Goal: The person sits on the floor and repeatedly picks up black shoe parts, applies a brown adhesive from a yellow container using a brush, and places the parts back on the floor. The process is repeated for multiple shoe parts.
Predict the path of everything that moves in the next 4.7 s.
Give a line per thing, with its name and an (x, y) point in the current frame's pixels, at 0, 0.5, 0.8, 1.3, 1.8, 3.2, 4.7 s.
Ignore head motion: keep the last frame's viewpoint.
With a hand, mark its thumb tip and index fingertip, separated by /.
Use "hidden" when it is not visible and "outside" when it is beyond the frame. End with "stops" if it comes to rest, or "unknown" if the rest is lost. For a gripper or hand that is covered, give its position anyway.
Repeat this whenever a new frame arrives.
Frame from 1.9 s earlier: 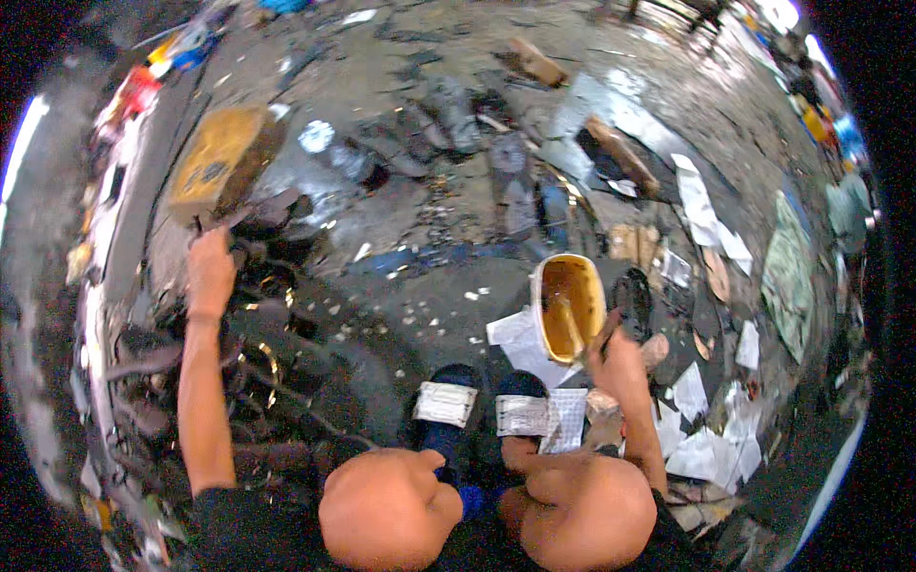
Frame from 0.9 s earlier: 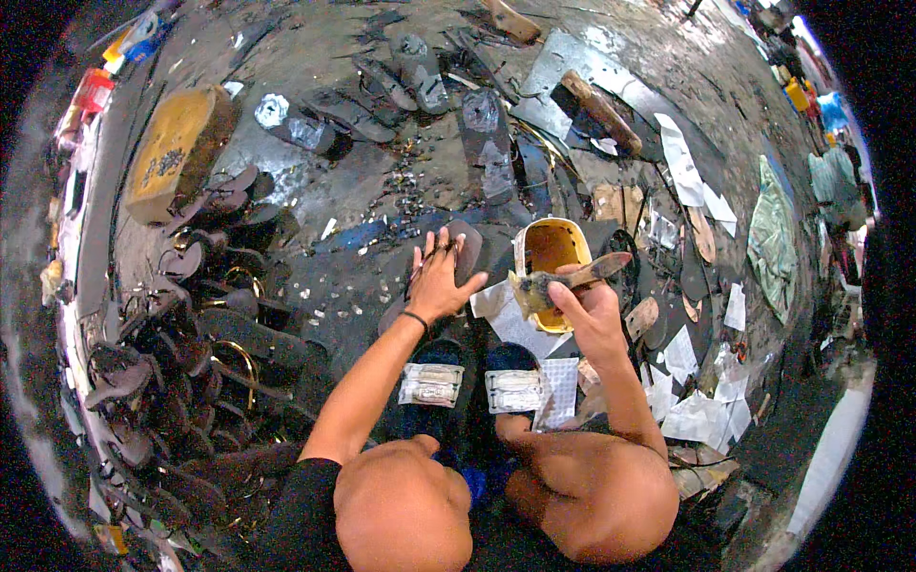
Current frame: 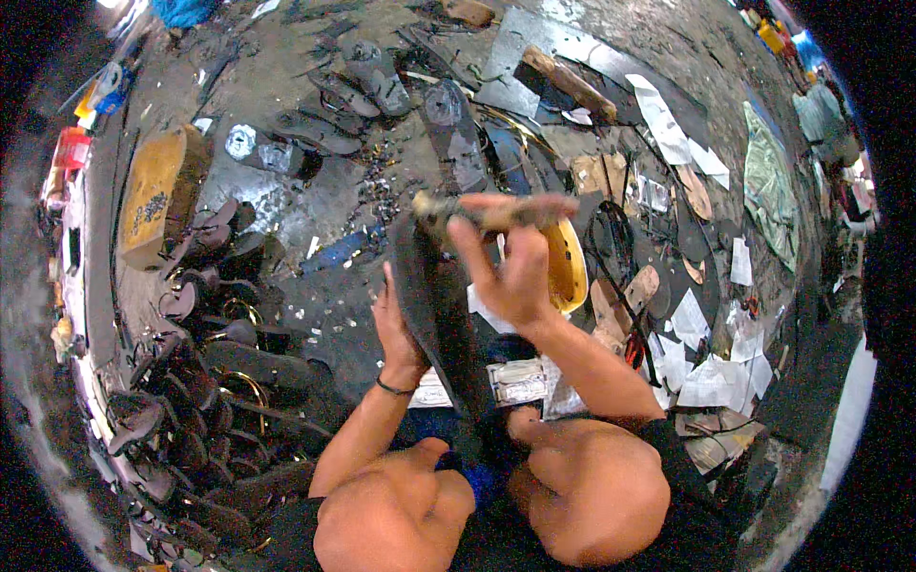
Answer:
wooden-handled glue brush: (490, 216) (480, 250) (471, 239) (474, 244) (476, 267) (588, 242) (438, 292)
black-soled brown flip-flop: (437, 312) (401, 339) (363, 245) (367, 243) (406, 189) (504, 127) (504, 127)
black-soled brown flip-flop: hidden hidden hidden hidden hidden (373, 339) (401, 317)
left hand: (373, 267)/(406, 258) (350, 335)/(412, 326) (313, 255)/(371, 231) (311, 248)/(374, 236) (363, 232)/(392, 218) (360, 412)/(374, 370) (353, 291)/(379, 274)
right hand: (453, 236)/(463, 220) (474, 249)/(465, 244) (444, 254)/(453, 245) (451, 256)/(458, 249) (453, 279)/(459, 273) (568, 252)/(580, 243) (410, 314)/(415, 294)

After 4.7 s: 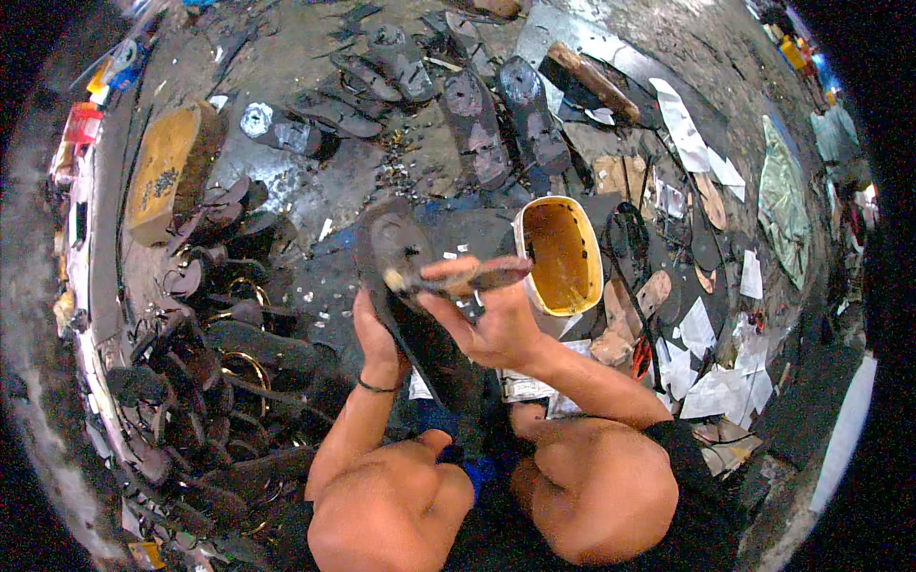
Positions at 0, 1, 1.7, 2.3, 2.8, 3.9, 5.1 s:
wooden-handled glue brush: (458, 280) (435, 277) (544, 239) (611, 279) (577, 281) (571, 279) (475, 262)
black-soled brown flip-flop: (415, 303) (394, 227) (419, 155) (430, 133) stops
black-soled brown flip-flop: hidden hidden hidden (125, 403) (121, 392) (436, 301) (433, 344)
left hand: (368, 274)/(396, 257) (369, 234)/(445, 240) (380, 153)/(427, 154) (297, 376)/(278, 354) (141, 387)/(104, 368) (454, 338)/(446, 305) (390, 272)/(425, 266)
right hand: (428, 301)/(435, 281) (412, 310)/(412, 287) (522, 248)/(523, 235) (599, 293)/(614, 284) (567, 300)/(585, 285) (552, 293)/(548, 279) (456, 269)/(450, 257)

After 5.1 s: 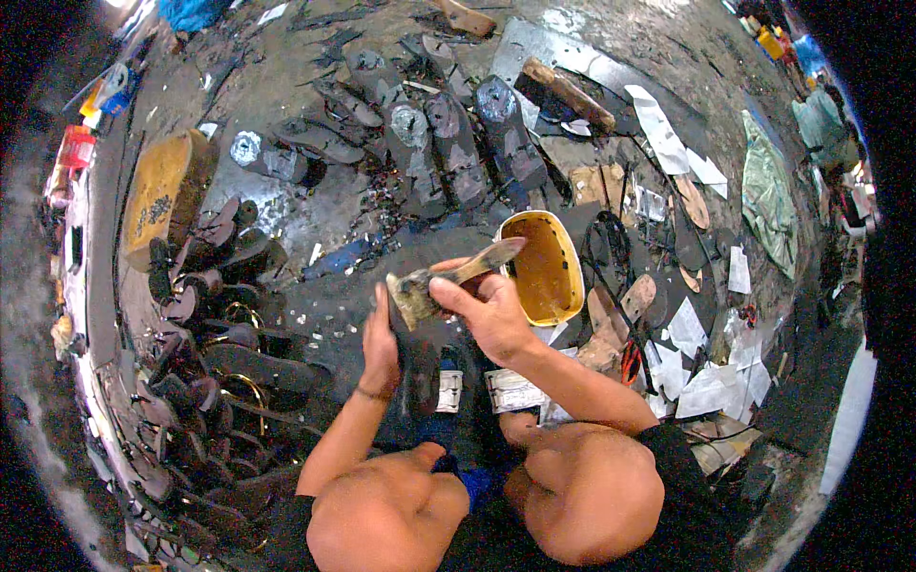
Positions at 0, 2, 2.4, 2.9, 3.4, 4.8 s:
wooden-handled glue brush: (454, 277) (513, 278) (581, 259) (595, 297) (558, 288) (455, 267)
black-soled brown flip-flop: (418, 357) (390, 296) (377, 167) stops
black-soled brown flip-flop: hidden hidden hidden (179, 260) (373, 343) (408, 348)
left hand: (376, 291)/(409, 284) (371, 314)/(380, 305) (309, 230)/(299, 225) (177, 246)/(170, 237) (355, 387)/(345, 354) (368, 297)/(401, 294)
right hand: (435, 285)/(429, 274) (492, 281)/(490, 273) (555, 266)/(559, 254) (564, 305)/(578, 294) (551, 316)/(571, 310) (454, 266)/(442, 260)

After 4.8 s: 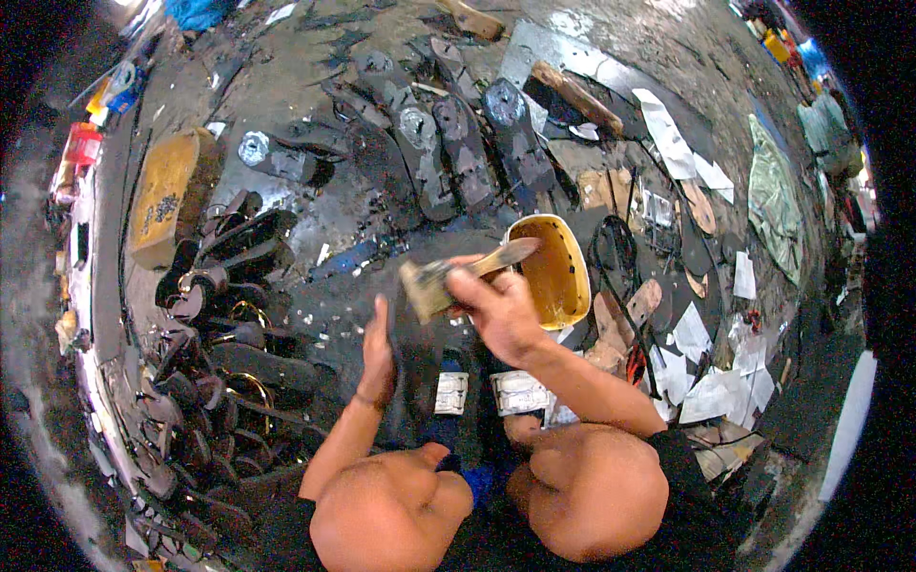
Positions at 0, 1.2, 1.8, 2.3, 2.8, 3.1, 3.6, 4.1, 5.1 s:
wooden-handled glue brush: (465, 272) (446, 279) (434, 312) (604, 277) (570, 276) (572, 302) (581, 336) (462, 229) (464, 266)
black-soled brown flip-flop: (417, 350) (363, 239) (393, 258) (334, 203) stops
black-soled brown flip-flop: hidden hidden hidden (246, 222) (316, 297) (394, 368) (394, 350) (416, 310) (399, 341)
left hand: (377, 300)/(410, 297) (334, 251)/(407, 240) (370, 262)/(413, 262) (281, 226)/(266, 211) (235, 246)/(220, 239) (406, 353)/(382, 319) (423, 353)/(396, 326) (369, 264)/(405, 253) (357, 262)/(383, 243)
right hand: (464, 271)/(452, 264) (431, 282)/(434, 271) (416, 329)/(417, 317) (590, 278)/(592, 269) (559, 283)/(571, 274) (558, 321)/(574, 313) (573, 368)/(587, 362) (435, 248)/(444, 234) (446, 280)/(440, 264)

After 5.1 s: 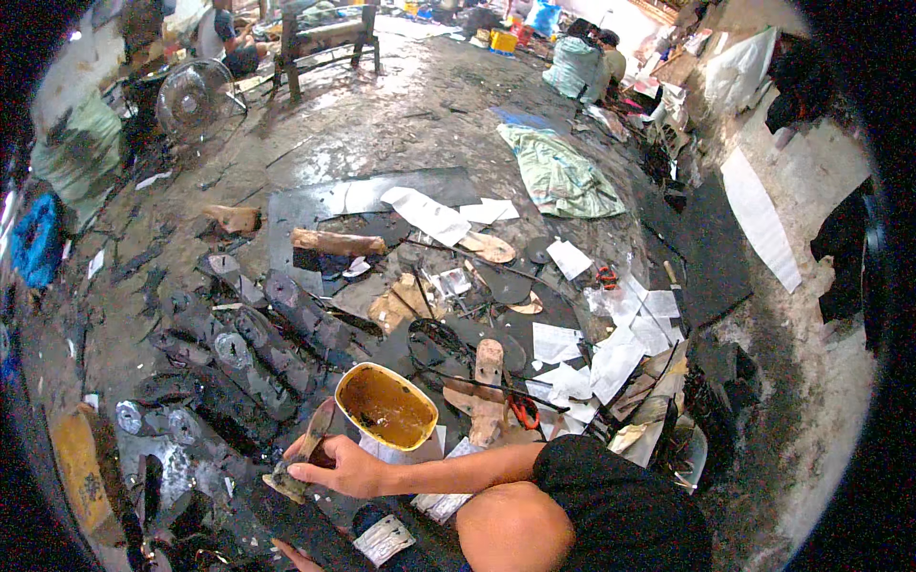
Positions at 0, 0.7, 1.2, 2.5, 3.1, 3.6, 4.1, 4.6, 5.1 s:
wooden-handled glue brush: (301, 452) (298, 466) (325, 444) (425, 404) (337, 449) (292, 476) (298, 478) (297, 474) (291, 484)
black-soled brown flip-flop: (303, 526) (243, 457) (224, 483) (198, 479) stops
black-soled brown flip-flop: hidden hidden hidden (310, 537) (307, 514) (302, 505) (313, 502) (248, 478) (246, 478)
left hand: (237, 487)/(249, 462) (218, 478)/(243, 451) (205, 499)/(216, 474) outside/(328, 556) (333, 511)/(307, 494) (249, 497)/(268, 475) (271, 491)/(295, 478) (229, 500)/(259, 474) (226, 492)/(255, 467)
right hand: (293, 470)/(286, 460) (288, 481)/(284, 467) (318, 463)/(318, 454) (424, 420)/(438, 402) (332, 472)/(328, 455) (289, 497)/(285, 486) (292, 491)/(289, 488) (288, 493)/(285, 482) (283, 500)/(283, 486)

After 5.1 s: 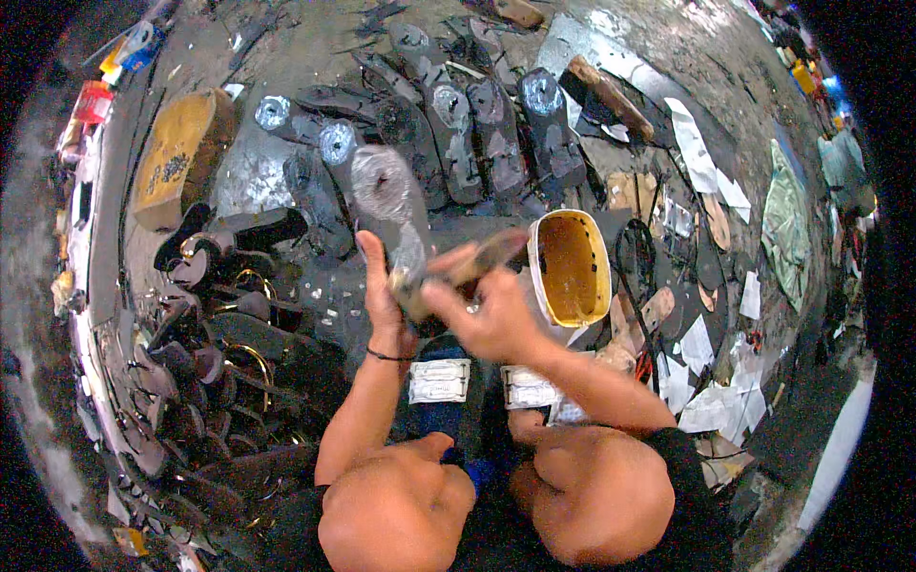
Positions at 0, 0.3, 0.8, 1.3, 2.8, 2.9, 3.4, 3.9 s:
wooden-handled glue brush: (458, 272) (447, 264) (588, 247) (613, 290) (502, 240) (484, 237) (491, 241) (477, 248)
black-soled brown flip-flop: (392, 229) (398, 227) (262, 139) stops
black-soled brown flip-flop: hidden hidden (196, 266) (186, 264) (442, 283) (451, 296) (449, 330) (414, 225)
left hand: (358, 229)/(414, 225) (374, 239)/(420, 238) (259, 191)/(270, 189) (189, 245)/(177, 241) (405, 241)/(444, 233) (401, 249)/(436, 242) (398, 253)/(429, 248) (366, 223)/(420, 217)
right hand: (436, 282)/(443, 267) (421, 285)/(427, 268) (571, 254)/(576, 245) (594, 301)/(611, 296) (475, 254)/(478, 238) (456, 255)/(460, 239) (478, 247)/(461, 235) (451, 275)/(460, 257)

